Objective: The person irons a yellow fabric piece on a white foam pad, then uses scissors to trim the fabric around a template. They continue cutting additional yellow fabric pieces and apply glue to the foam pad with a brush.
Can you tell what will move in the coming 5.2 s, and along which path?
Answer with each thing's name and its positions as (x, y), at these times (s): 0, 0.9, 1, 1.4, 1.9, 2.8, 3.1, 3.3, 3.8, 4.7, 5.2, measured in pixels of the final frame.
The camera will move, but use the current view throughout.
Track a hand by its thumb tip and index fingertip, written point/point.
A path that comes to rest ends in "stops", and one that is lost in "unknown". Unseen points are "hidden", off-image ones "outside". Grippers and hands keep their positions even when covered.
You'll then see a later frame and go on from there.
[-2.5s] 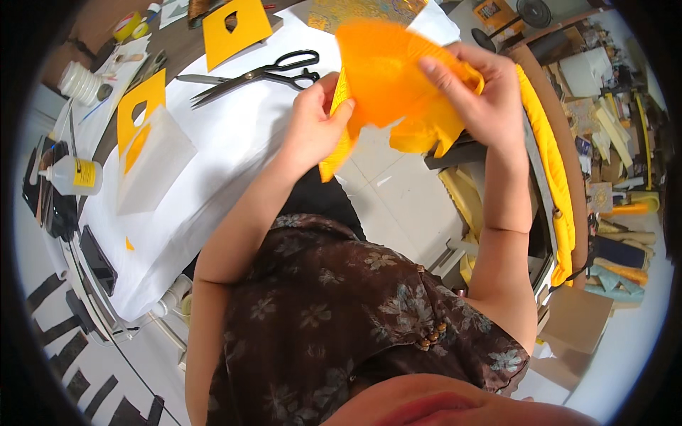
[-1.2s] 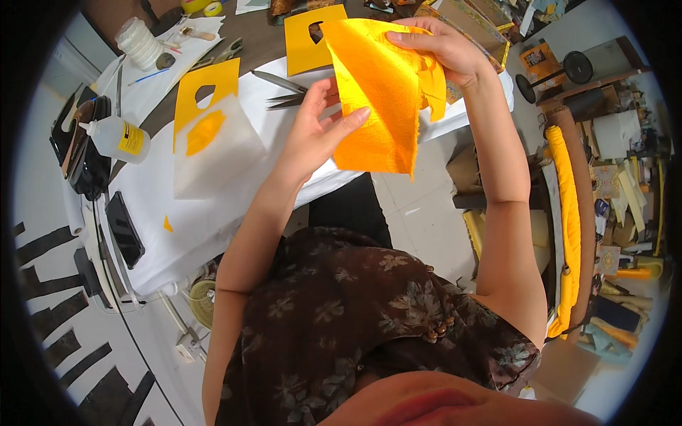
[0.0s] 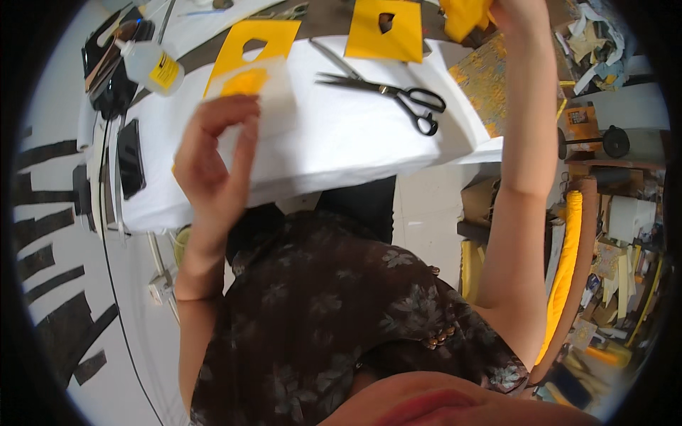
white foam wedge with yellow patch: (259, 98) (233, 117) (237, 116) (225, 118) (198, 130) (198, 130) (229, 120) (232, 118) (242, 144) (253, 164) (256, 160)
long yellow fabric piece: (466, 15) (362, 66) (351, 70) (390, 42) (398, 50) (383, 204) (348, 161) (271, 155) (303, 161) (260, 68) (272, 81)
crumpled yellow fabric scrap: (460, 30) (327, 90) (325, 89) (303, 95) stops
left hand: (251, 123)/(252, 109) (226, 155)/(218, 132) (226, 159)/(220, 138) (213, 159)/(205, 133) (346, 63)/(343, 1) (307, 167)/(313, 154) (223, 74)/(215, 69) (240, 69)/(227, 80) (239, 96)/(237, 73) (253, 107)/(246, 43) (247, 105)/(254, 61)
right hand: outside (362, 68)/(362, 54) (350, 59)/(349, 45) outside unknown

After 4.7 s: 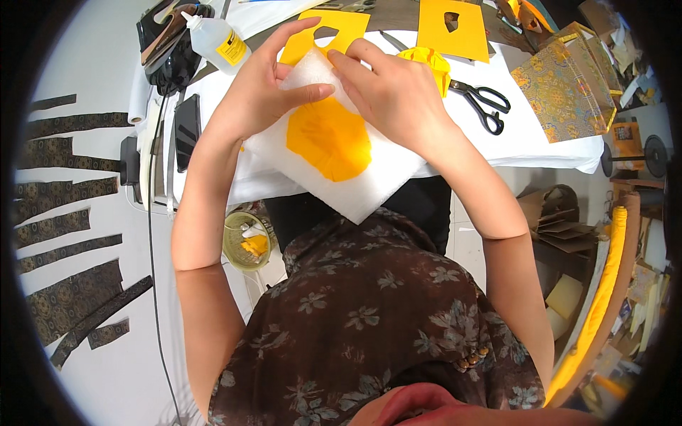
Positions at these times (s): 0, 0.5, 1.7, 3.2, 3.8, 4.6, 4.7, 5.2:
white foam wedge with yellow patch: (330, 144) (333, 141) (311, 133) (325, 100) (348, 91) stops
long yellow fabric piece: (339, 51) (350, 65) (328, 66) (316, 95) (296, 90) (294, 80) stops
large black scissors: (465, 91) (465, 91) (465, 91) (464, 88) (469, 92) (498, 154) (492, 155) (439, 197)
left hand: (331, 88)/(321, 26) (324, 86)/(331, 44) (280, 76)/(281, 40) (279, 126)/(233, 106) (349, 131)/(363, 115) (379, 117)/(402, 86) stops
right hand: (353, 84)/(344, 61) (360, 89)/(355, 61) (423, 122)/(418, 111) (485, 111)/(486, 95) (496, 117)/(502, 100) (497, 203)/(501, 187) (490, 205)/(498, 190) (437, 243)/(425, 235)

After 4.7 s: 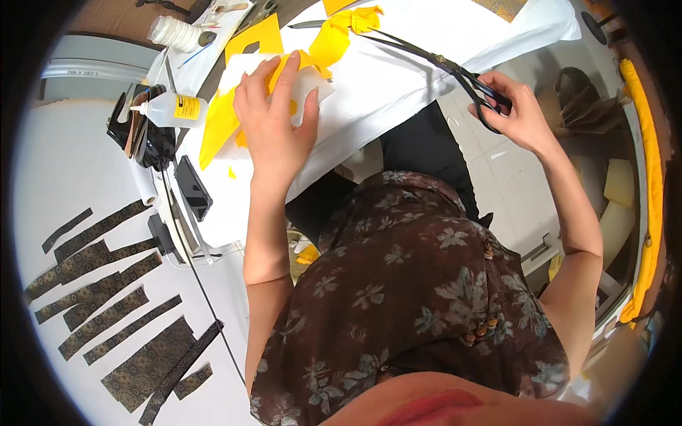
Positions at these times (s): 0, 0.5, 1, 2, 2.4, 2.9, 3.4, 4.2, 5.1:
long yellow fabric piece: (229, 109) (228, 110) (229, 109) (249, 106) (249, 120) (245, 122) (239, 124) (236, 121) (257, 108)
large black scissors: (442, 62) (388, 129) (370, 110) (386, 9) (332, 24) (333, 20) (338, 20) (321, 28) (304, 40)
left hand: (309, 91)/(301, 54) (307, 90)/(301, 55) (308, 90)/(305, 52) (198, 103)/(192, 84) (232, 108)/(236, 100) (231, 105)/(231, 90) (227, 108)/(219, 111) (211, 110)/(210, 92) (285, 146)/(256, 118)
right hand: (477, 113)/(479, 95) (428, 177)/(417, 175) (402, 159)/(385, 155) (448, 40)/(423, 16) (400, 22)/(363, 4) (394, 16)/outside (393, 13)/outside (379, 24)/(346, 11) (367, 32)/(325, 16)

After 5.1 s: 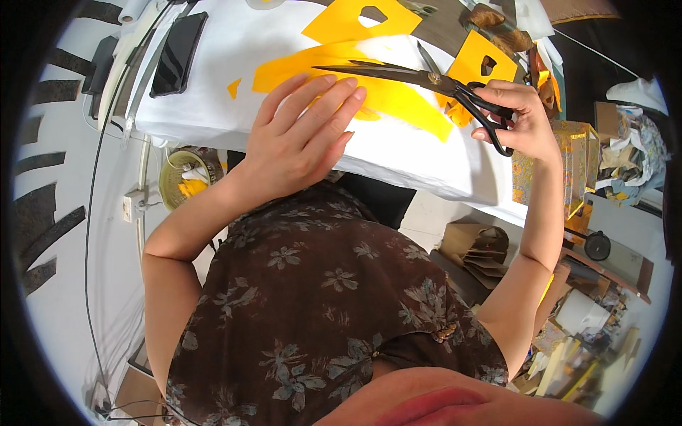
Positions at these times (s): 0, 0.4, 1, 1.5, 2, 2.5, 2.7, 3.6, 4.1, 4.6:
white foam wedge with yellow patch: (384, 69) (384, 69) (384, 69) (384, 69) (384, 69) (384, 69) (384, 69) (384, 69) (390, 90) (389, 94)
long yellow fabric piece: (368, 87) (365, 84) (367, 87) (370, 85) (355, 94) (355, 94) (355, 94) (368, 97) (490, 69) (450, 60)
large black scissors: (436, 80) (436, 80) (413, 69) (393, 61) (502, 66) (475, 152) (475, 158) (470, 117) stops
small yellow fabric offcut: hidden hidden hidden hidden hidden (315, 74) (315, 74) (158, 168) (189, 187) (189, 187)
left hand: (338, 133)/(362, 97) (338, 136)/(363, 99) (341, 136)/(367, 101) (344, 139)/(370, 104) (266, 67)/(281, 30) (293, 65)/(302, 63) (288, 73)/(300, 67) (147, 170)/(144, 156) (319, 108)/(317, 55) (301, 142)/(277, 58)
right hand: (474, 138)/(471, 96) (474, 135)/(469, 97) (461, 125)/(451, 86) (450, 115)/(434, 77) (490, 121)/(503, 96) (470, 161)/(483, 146) (483, 162)/(489, 145) (412, 136)/(427, 80) (508, 56)/(505, 54) (473, 22)/(470, 14)

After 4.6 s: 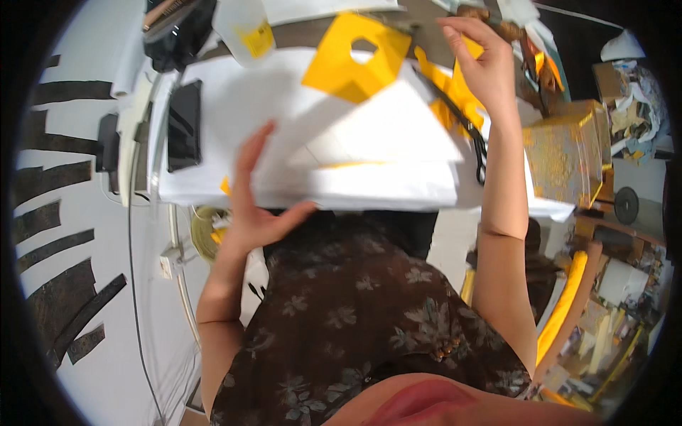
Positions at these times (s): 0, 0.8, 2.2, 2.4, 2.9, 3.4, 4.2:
white foam wedge with yellow patch: (378, 136) (361, 121) (370, 116) (355, 108) (367, 107) (372, 106) (368, 111)
wooden-handled glue brush: hidden outside hidden hidden (370, 204) (336, 221) (380, 207)
left hand: (308, 198)/(266, 130) (326, 161)/(316, 123) (338, 157)/(323, 119) (330, 148)/(311, 119) (343, 150)/(322, 111) (336, 149)/(322, 115) (334, 145)/(328, 100)
right hand: (446, 31)/(441, 22) outside unknown

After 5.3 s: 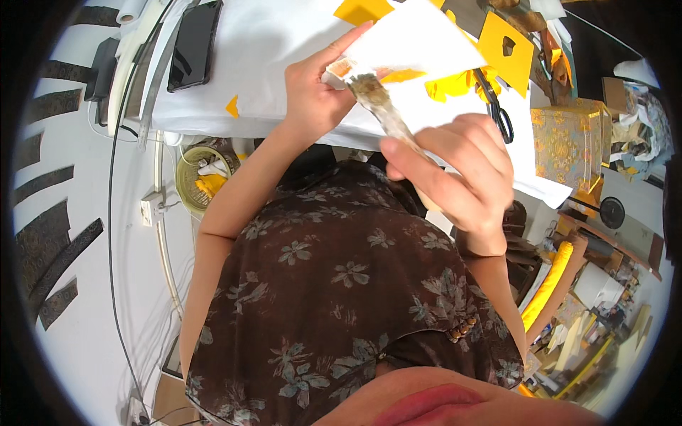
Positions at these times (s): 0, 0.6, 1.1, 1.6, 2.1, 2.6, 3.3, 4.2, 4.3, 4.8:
white foam wedge with yellow patch: (410, 45) (409, 45) (406, 45) (388, 37) (390, 40) (386, 37) (389, 31) stops
wooden-handled glue brush: (392, 126) (447, 115) (508, 85) outside outside hidden (531, 23) (429, 113) (411, 105) (381, 111)
left hand: (371, 77)/(372, 26) (372, 75)/(367, 31) (374, 75)/(362, 29) (357, 73)/(340, 23) (358, 82)/(343, 32) (359, 76)/(340, 31) (364, 68)/(345, 28) (353, 72)/(341, 28) (351, 72)/(341, 28) (362, 69)/(345, 27)
right hand: (394, 168)/(394, 155) (442, 151)/(450, 128) (549, 90)/(535, 94) unknown

